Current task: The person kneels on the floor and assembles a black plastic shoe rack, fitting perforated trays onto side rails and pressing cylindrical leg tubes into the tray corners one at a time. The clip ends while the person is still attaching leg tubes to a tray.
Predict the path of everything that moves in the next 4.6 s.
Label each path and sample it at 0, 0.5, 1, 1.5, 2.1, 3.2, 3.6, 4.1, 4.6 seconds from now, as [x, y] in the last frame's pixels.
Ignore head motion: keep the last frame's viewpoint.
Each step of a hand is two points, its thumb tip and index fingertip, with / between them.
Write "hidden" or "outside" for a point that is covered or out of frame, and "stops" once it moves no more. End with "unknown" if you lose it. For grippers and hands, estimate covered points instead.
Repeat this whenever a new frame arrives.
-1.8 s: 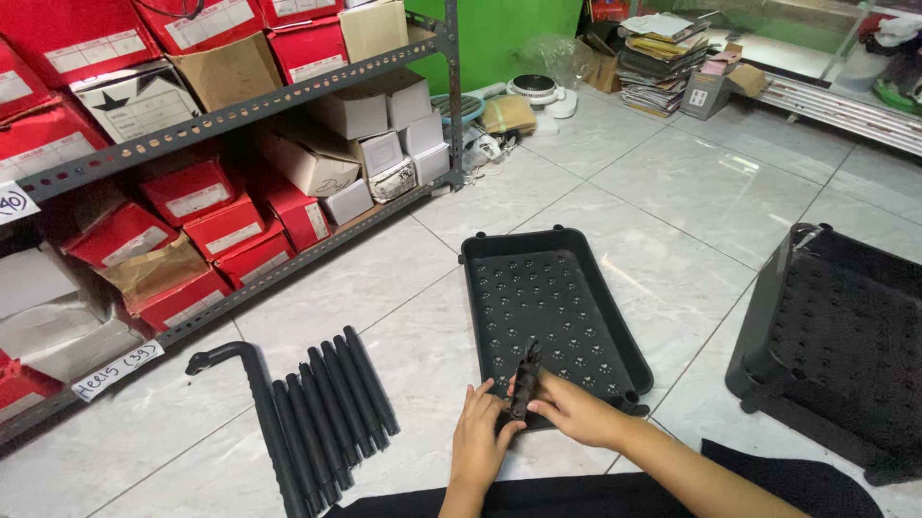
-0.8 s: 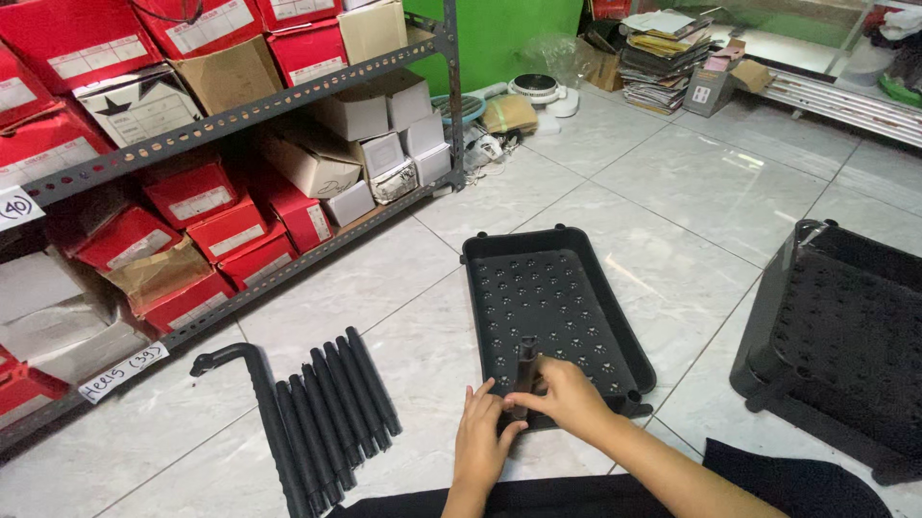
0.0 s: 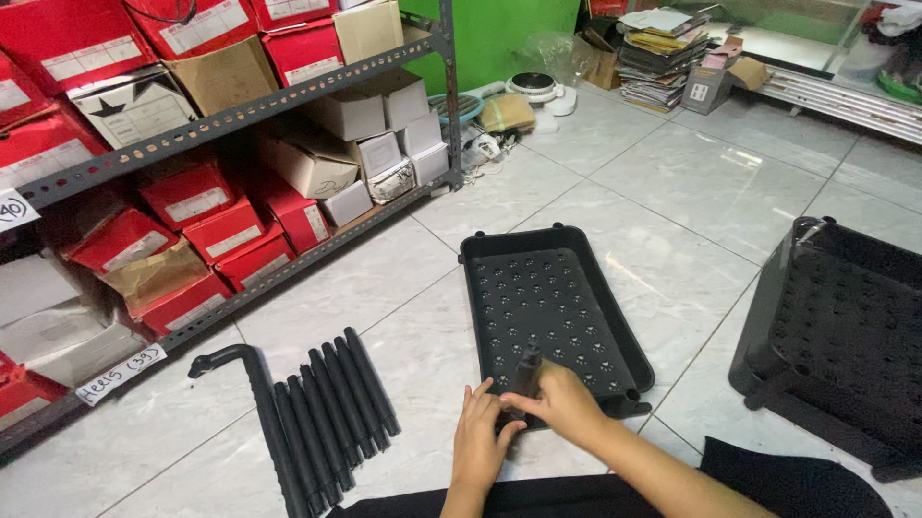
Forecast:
right hand: [503, 401]/[521, 384] [519, 412]/[518, 393] [508, 403]/[522, 380] [507, 401]/[525, 374] [518, 404]/[529, 383] [512, 405]/[526, 385] [508, 397]/[528, 379] [518, 403]/[525, 386] [507, 396]/[528, 369]

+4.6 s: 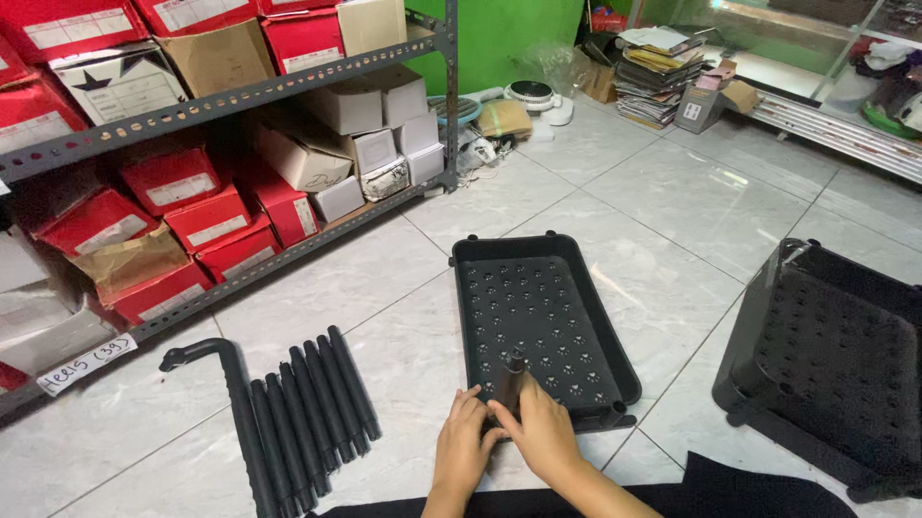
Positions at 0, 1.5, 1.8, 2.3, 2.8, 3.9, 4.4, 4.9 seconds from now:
left hand: [508, 432]/[493, 415] [508, 433]/[492, 415] [509, 430]/[489, 415] [506, 431]/[494, 414] [511, 430]/[493, 413] [415, 404]/[407, 378] [334, 413]/[327, 399] [351, 413]/[336, 392]
right hand: [493, 404]/[515, 377] [492, 383]/[507, 390] [493, 381]/[505, 384] [491, 360]/[496, 379] [487, 373]/[505, 386] [484, 436]/[520, 412] [374, 406]/[385, 393] [356, 391]/[367, 378]

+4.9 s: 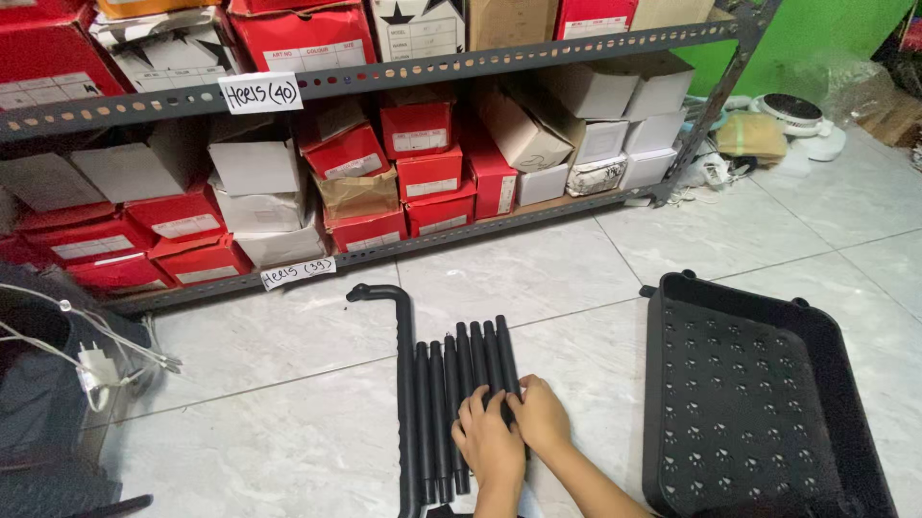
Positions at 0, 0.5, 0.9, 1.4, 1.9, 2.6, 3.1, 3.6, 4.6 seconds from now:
black plastic leg tube: [511, 377] [527, 367] [620, 372] outside outside outside outside outside outside
left hand: [513, 423]/[502, 393] [532, 426]/[518, 388] [616, 465]/[596, 408] outside outside outside outside outside outside
right hand: [512, 395]/[524, 384] [527, 385]/[537, 371] [601, 396]/[610, 374] outside/[921, 470] outside outside outside outside outside

